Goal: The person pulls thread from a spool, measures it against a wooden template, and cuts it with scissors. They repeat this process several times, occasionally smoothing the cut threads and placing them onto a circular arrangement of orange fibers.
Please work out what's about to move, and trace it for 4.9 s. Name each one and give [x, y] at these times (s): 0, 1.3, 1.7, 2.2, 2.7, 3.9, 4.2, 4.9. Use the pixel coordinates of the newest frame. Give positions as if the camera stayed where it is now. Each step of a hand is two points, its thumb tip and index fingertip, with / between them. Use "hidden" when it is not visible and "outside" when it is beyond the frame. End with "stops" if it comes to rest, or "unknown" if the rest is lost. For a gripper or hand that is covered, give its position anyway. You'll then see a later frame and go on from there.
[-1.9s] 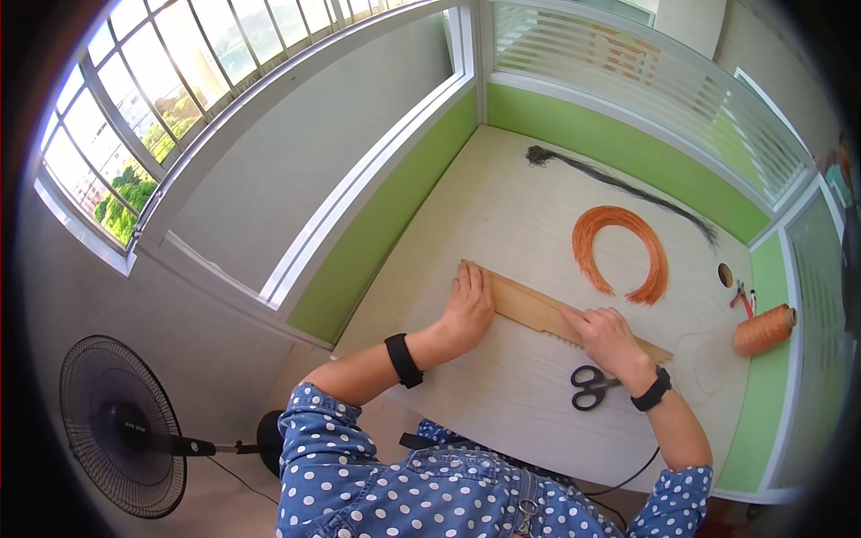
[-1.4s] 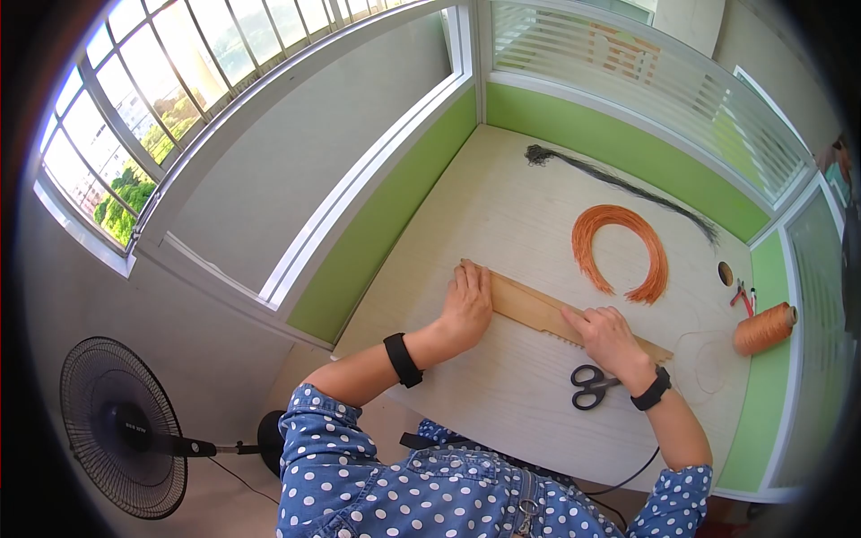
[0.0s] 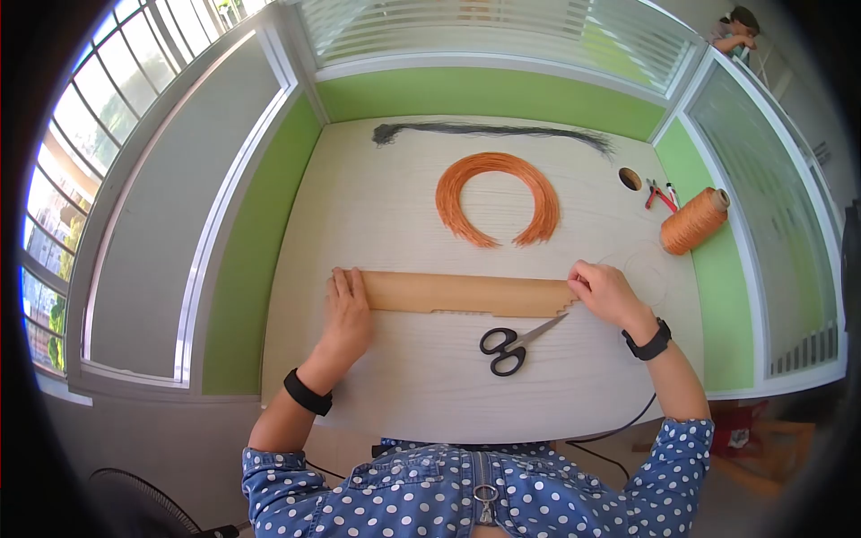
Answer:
right hand: [576, 282]/[579, 281] [599, 283]/[603, 282] stops

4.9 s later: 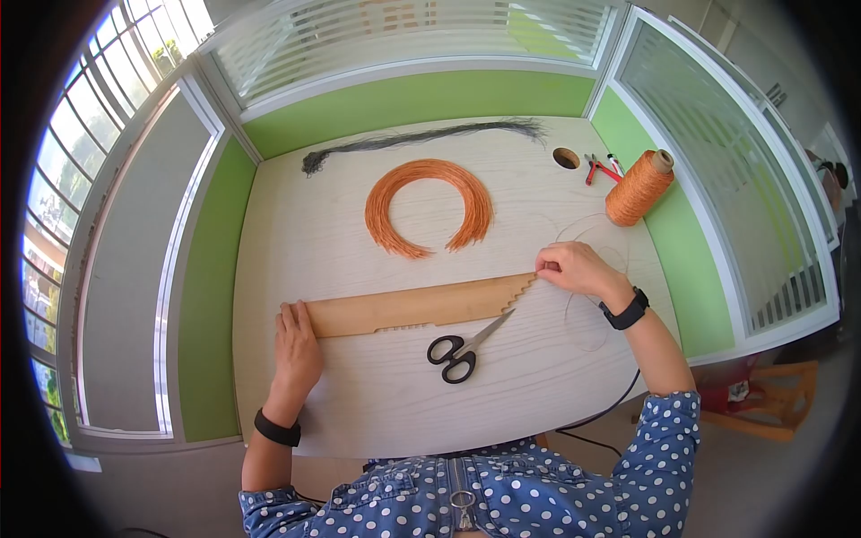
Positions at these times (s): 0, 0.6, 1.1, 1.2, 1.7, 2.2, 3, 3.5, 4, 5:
black-handled scissors: [467, 348] [467, 348] [469, 344] [469, 345] [433, 335] [471, 339] [496, 316] stops
length of orange thread: [409, 288] [395, 262] [404, 264] stops
left hand: [302, 341]/[296, 303] [381, 349]/[377, 326] [454, 363]/[451, 341] [450, 367]/[450, 350] [426, 363]/[438, 334] [460, 370]/[473, 338] [506, 346]/[496, 315] [510, 340]/[494, 308] [504, 337]/[493, 309] [510, 331]/[495, 312]
right hand: [544, 272]/[546, 270] [548, 275]/[549, 271] [548, 289]/[551, 287] [549, 290]/[551, 288] [546, 281]/[549, 283] [532, 275]/[534, 277] [520, 280]/[521, 281] stops

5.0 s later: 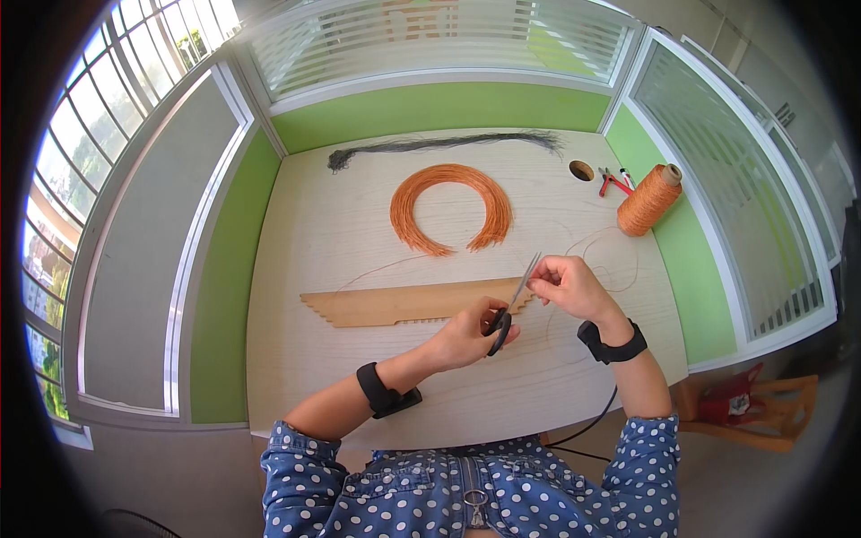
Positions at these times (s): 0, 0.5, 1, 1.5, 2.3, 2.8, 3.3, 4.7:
black-handled scissors: [509, 312] [508, 312] [506, 310] [481, 344] [474, 361] stops
length of orange thread: [421, 256] [421, 256] [421, 256] [421, 256] [401, 260] [414, 257] [447, 159] [449, 164]
left hand: [518, 330]/[504, 312] [518, 331]/[505, 315] [516, 328]/[504, 315] [466, 361]/[470, 333] [328, 273]/[323, 274] [341, 281]/[336, 281] [381, 188]/[379, 196] [387, 212]/[387, 220]
right hand: [531, 284]/[533, 285] [532, 284]/[533, 285] [532, 283]/[534, 285] [559, 294]/[562, 297] [488, 277]/[500, 272] [500, 268]/[502, 267] [513, 174]/[513, 177] [515, 217]/[513, 218]

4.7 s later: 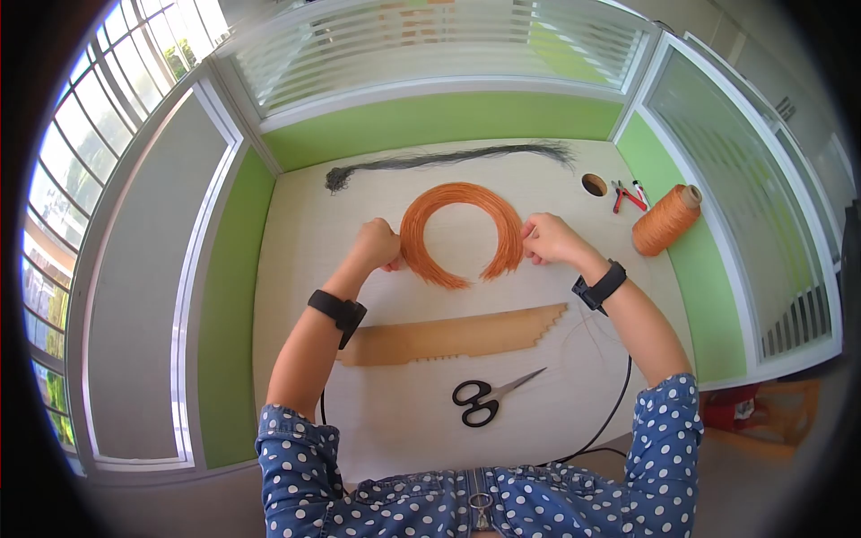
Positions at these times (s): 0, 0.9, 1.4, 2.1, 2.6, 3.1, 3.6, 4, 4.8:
length of orange thread: hidden [585, 302] [545, 346] [444, 323] [448, 314] [429, 316] [427, 312] [421, 318] [419, 323]
left hand: [393, 239]/[394, 248] [537, 331]/[544, 312] [486, 334]/[481, 327] [337, 321]/[334, 321] [322, 326]/[321, 325] [327, 333]/[327, 332] [315, 335]/[314, 330] [348, 371]/[344, 333] [341, 367]/[330, 332]
right hand: [530, 242]/[528, 243] [575, 331]/[577, 327] [558, 352]/[559, 344] [568, 322]/[571, 322] [635, 298]/[637, 290] [390, 325]/[383, 315] [368, 330]/[357, 327] [366, 333]/[361, 329] [371, 332]/[349, 325]

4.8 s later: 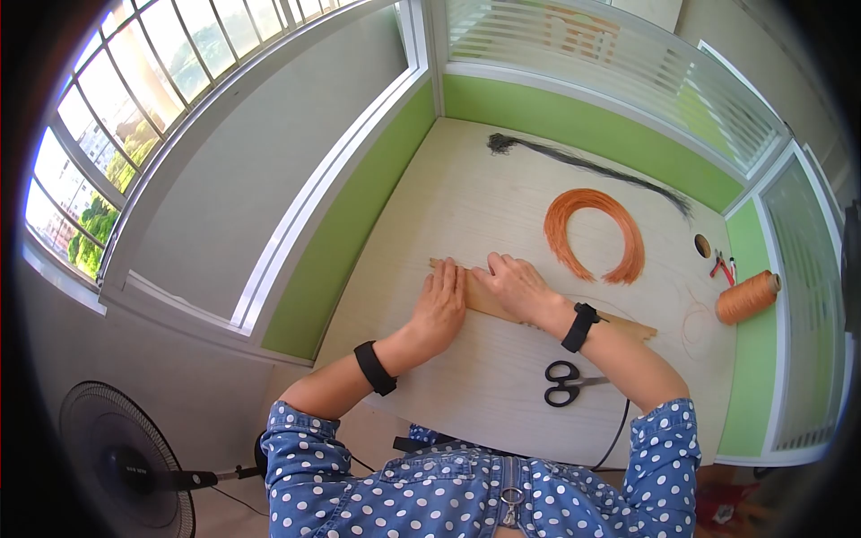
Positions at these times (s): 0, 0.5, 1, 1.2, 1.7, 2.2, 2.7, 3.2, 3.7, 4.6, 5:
black-handled scissors: [577, 383] [577, 383] [577, 383] [577, 383] [577, 383] [577, 383] [577, 383] [577, 383] [577, 383] [578, 383] [609, 414]
length of orange thread: [545, 292] [544, 294] [543, 290] [545, 288] [545, 292] [560, 296] [564, 297] [557, 296] [573, 289] [528, 284] [541, 286]
right hand: [497, 282]/[479, 268] [487, 282]/[472, 265] [498, 286]/[482, 269] [538, 298]/[527, 284] [617, 314]/[617, 314] [654, 327]/[655, 326] [662, 332]/[663, 330] [662, 334]/[663, 333] [656, 337]/[655, 337] [563, 399]/[568, 394] [613, 436]/[622, 424]

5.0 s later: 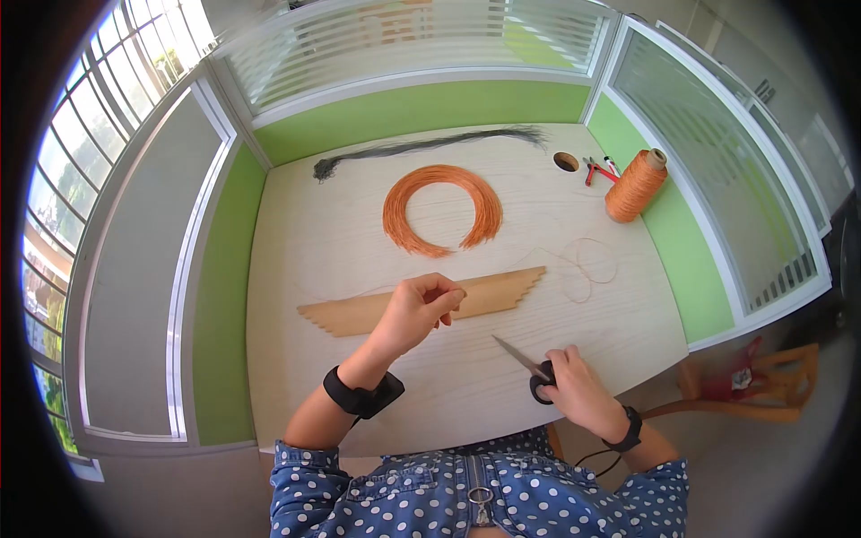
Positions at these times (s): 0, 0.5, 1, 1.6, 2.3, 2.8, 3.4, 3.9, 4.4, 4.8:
black-handled scissors: [534, 369] [545, 357] [526, 352] [525, 348] [532, 352] stops
length of orange thread: [377, 291] [391, 287] [397, 299] [386, 292] [461, 247] [424, 140] [435, 165] [435, 165] hidden hidden
loose end of orange spool thread: [587, 266] [587, 266] [587, 266] [587, 266] [587, 266] [587, 266] [587, 266] [587, 266] [499, 239] [492, 256]
left hand: [460, 293]/[459, 299] [479, 297]/[479, 307] [498, 324]/[493, 331] [474, 318]/[480, 308] [394, 316]/[399, 315] [337, 180]/[339, 183] [371, 217]/[371, 223] [381, 226]/[378, 237] [410, 260]/[399, 266] [460, 274]/[455, 266]
right hand: [545, 389]/[548, 374] [535, 383]/[542, 349] [516, 380]/[522, 352] [530, 370]/[535, 347] [545, 237]/[547, 235] [514, 125]/[517, 130] [511, 193]/[507, 197] [500, 210]/[503, 213] [508, 245]/[504, 239] [493, 254]/[494, 251]

